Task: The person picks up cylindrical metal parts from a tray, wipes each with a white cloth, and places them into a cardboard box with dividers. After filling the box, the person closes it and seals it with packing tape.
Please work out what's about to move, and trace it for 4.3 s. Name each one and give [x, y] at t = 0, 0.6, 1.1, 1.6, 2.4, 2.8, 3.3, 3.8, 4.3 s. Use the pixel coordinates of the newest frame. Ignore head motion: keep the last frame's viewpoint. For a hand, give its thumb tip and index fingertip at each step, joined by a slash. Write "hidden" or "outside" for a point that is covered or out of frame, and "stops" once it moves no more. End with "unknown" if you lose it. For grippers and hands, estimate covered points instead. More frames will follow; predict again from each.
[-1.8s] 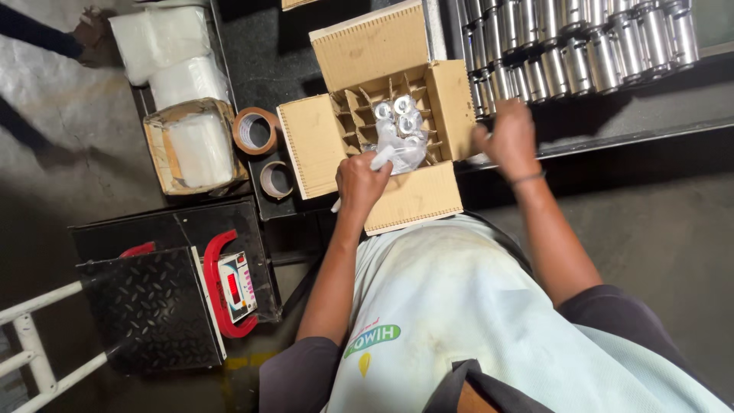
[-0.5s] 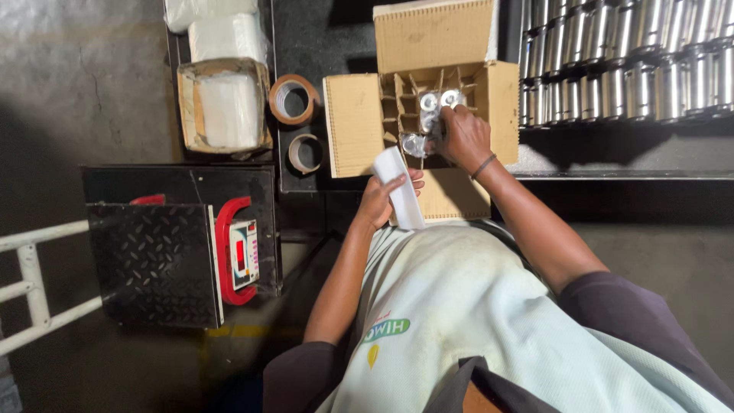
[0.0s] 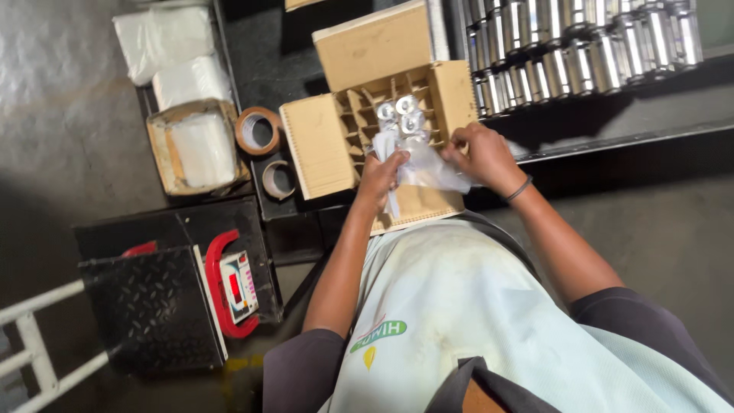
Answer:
thin bunch of white plastic bags: [387, 161] [408, 147] [389, 170] [363, 213] [398, 179] [393, 150] [396, 126] [419, 111] [427, 125]
clear plastic bag: [434, 169] [434, 144] [427, 180] [372, 128] hidden hidden hidden hidden hidden
shiny metal cylinder: hidden [606, 58] [433, 187] [372, 126] hidden hidden hidden hidden hidden
clear plastic bag: hidden hidden hidden hidden hidden [441, 144] [416, 133] [432, 118] [389, 117]
left hand: [407, 152]/[406, 152] [421, 147]/[418, 145] [400, 153]/[407, 159] [359, 193]/[362, 182] [393, 161]/[394, 139] [407, 137]/[412, 130] [401, 135]/[395, 131] [423, 120]/[417, 117] [433, 132]/[429, 110]
right hand: [447, 155]/[453, 147] [586, 82]/[611, 82] [428, 170]/[420, 161] [374, 141]/[373, 122] [416, 148]/[420, 145] [448, 118]/[452, 130] [505, 96]/[511, 72] [538, 69]/[537, 67] [440, 135]/[441, 111]

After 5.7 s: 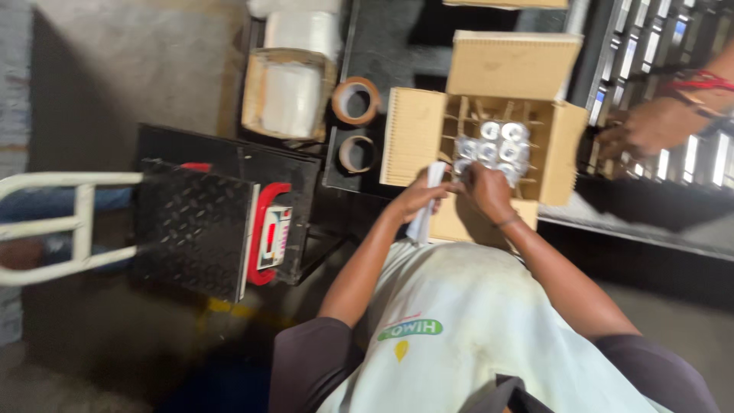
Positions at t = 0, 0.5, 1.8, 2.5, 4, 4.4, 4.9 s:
thin bunch of white plastic bags: [427, 202] [472, 178] [505, 158] [439, 193] [476, 181] [468, 188] [510, 175]
clear plastic bag: hidden hidden [520, 169] [473, 188] hidden hidden [444, 177]
shiny metal cylinder: hidden hidden hidden [481, 196] hidden hidden [444, 177]
clear plastic bag: hidden hidden hidden hidden [501, 170] [528, 164] [517, 173]
left hand: [450, 190]/[451, 168] [475, 148]/[483, 133] [506, 166]/[497, 161] [453, 157]/[457, 167] [483, 167]/[491, 146] [490, 162]/[503, 153] [530, 180]/[521, 184]
right hand: [452, 180]/[471, 172] [481, 163]/[488, 162] [661, 161]/[672, 159] [484, 178]/[467, 179] [518, 158]/[517, 162] [551, 157]/[543, 165] [516, 190]/[511, 175]

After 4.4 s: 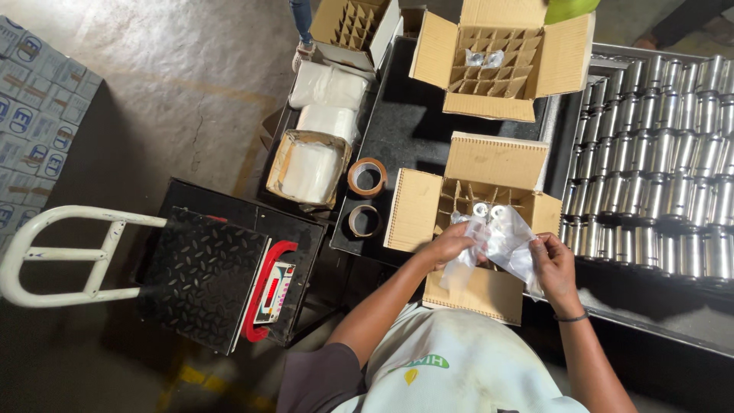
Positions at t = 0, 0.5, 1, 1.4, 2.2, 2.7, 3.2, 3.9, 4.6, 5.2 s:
thin bunch of white plastic bags: [461, 262] [498, 253] [478, 241] [478, 243] [483, 255] [408, 262] [406, 255] [416, 246] stops
clear plastic bag: [514, 244] [504, 250] [501, 250] [502, 250] [495, 237] [439, 238] [434, 237] [437, 242] [443, 234] [442, 236]
shiny metal cylinder: hidden hidden [691, 249] [672, 251] [506, 252] [431, 237] [434, 236] [437, 242] [443, 234] [442, 236]
left hand: [481, 239]/[492, 233] [515, 257]/[508, 262] [482, 248]/[476, 245] [485, 247]/[476, 246] [486, 263]/[492, 253] [411, 225]/[419, 240] [422, 240]/[420, 241] [426, 250]/[421, 241] stops
right hand: [533, 240]/[527, 247] [503, 266]/[499, 252] [643, 258]/[694, 259] [673, 258]/[693, 266] [510, 260]/[515, 247] [445, 240]/[443, 230] [436, 235]/[441, 221] [436, 240]/[435, 227] [434, 235]/[432, 229] [435, 232]/[440, 216]

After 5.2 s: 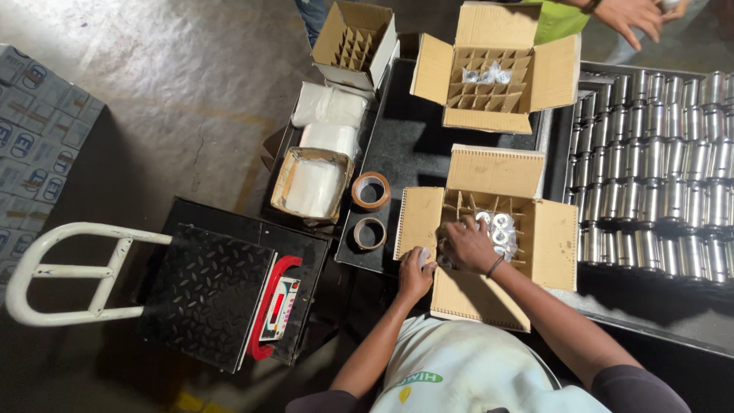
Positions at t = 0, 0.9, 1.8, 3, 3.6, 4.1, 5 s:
clear plastic bag: hidden [492, 286] [509, 258] [465, 282] [448, 229] [450, 237] [449, 239]
shiny metal cylinder: hidden hidden [567, 273] [465, 280] [448, 229] [450, 237] [449, 239]
left hand: [435, 262]/[426, 254] [476, 258]/[478, 256] [501, 254]/[488, 258] [440, 263]/[443, 274] [430, 270]/[433, 283] [445, 238]/[448, 226] [437, 262]/[435, 237]
right hand: [439, 244]/[444, 227] [493, 267]/[500, 268] [589, 280]/[571, 286] [469, 272]/[457, 268] [453, 230]/[448, 215] [507, 284]/[513, 271] [494, 307]/[517, 287]

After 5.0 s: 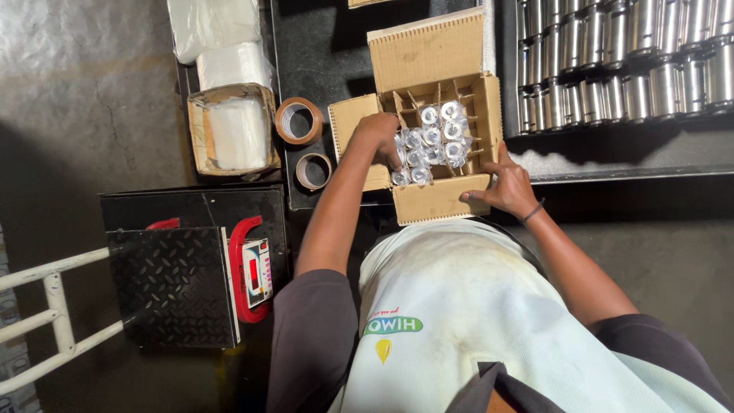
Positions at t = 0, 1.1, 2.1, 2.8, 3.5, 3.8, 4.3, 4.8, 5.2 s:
stack of white plastic bags: [239, 133] [239, 133] [239, 133] [239, 133] [238, 126] [236, 126] [238, 126] [236, 122] [290, 140]
left hand: [393, 171]/[385, 143] [254, 137]/[233, 127] [251, 134]/[241, 132] [245, 136]/[248, 132] [246, 144]/[248, 144] [246, 147]/[246, 149] [246, 144]/[246, 146] [248, 127]/[244, 128] [294, 150]/[312, 131]
right hand: [463, 196]/[482, 166] [480, 202]/[496, 176] [489, 208]/[510, 185] [491, 209]/[510, 183] [487, 205]/[506, 184] [487, 207]/[506, 183] [487, 204]/[504, 184] [482, 205]/[502, 181] [409, 148]/[418, 102]

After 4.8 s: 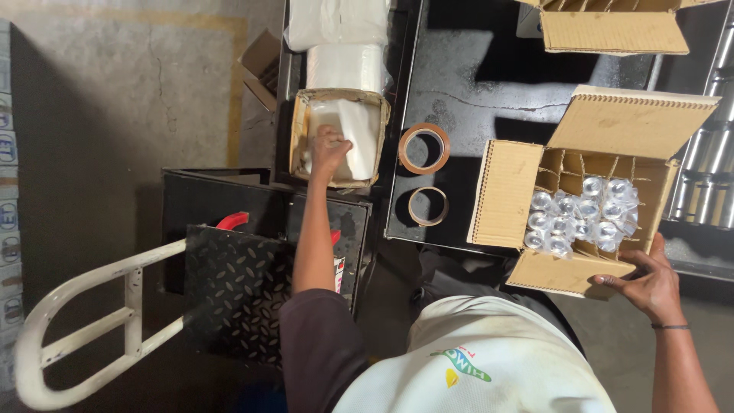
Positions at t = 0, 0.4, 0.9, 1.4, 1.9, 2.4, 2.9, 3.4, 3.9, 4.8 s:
stack of white plastic bags: [357, 139] [465, 197] [583, 297] [631, 313] [639, 284] [631, 254] [643, 239] [630, 229] [580, 248] [619, 233]
clear plastic bag: hidden hidden hidden hidden hidden hidden hidden hidden [669, 231] [622, 231]
left hand: [355, 140]/[350, 140] [446, 200]/[461, 178] [521, 272]/[561, 256] [566, 302]/[578, 259] [578, 265]/[587, 242] [629, 236]/[634, 241] [703, 253]/[686, 234] [630, 184]/[627, 187] [572, 226]/[577, 218] [613, 229]/[602, 219]
right hand: [596, 281]/[621, 259] [579, 227]/[606, 182] [593, 282]/[575, 260] [663, 302]/[635, 263] [634, 276]/[633, 277] [609, 258]/[609, 238] [602, 233]/[605, 209] [615, 228]/[605, 223] [698, 224]/[684, 231] outside

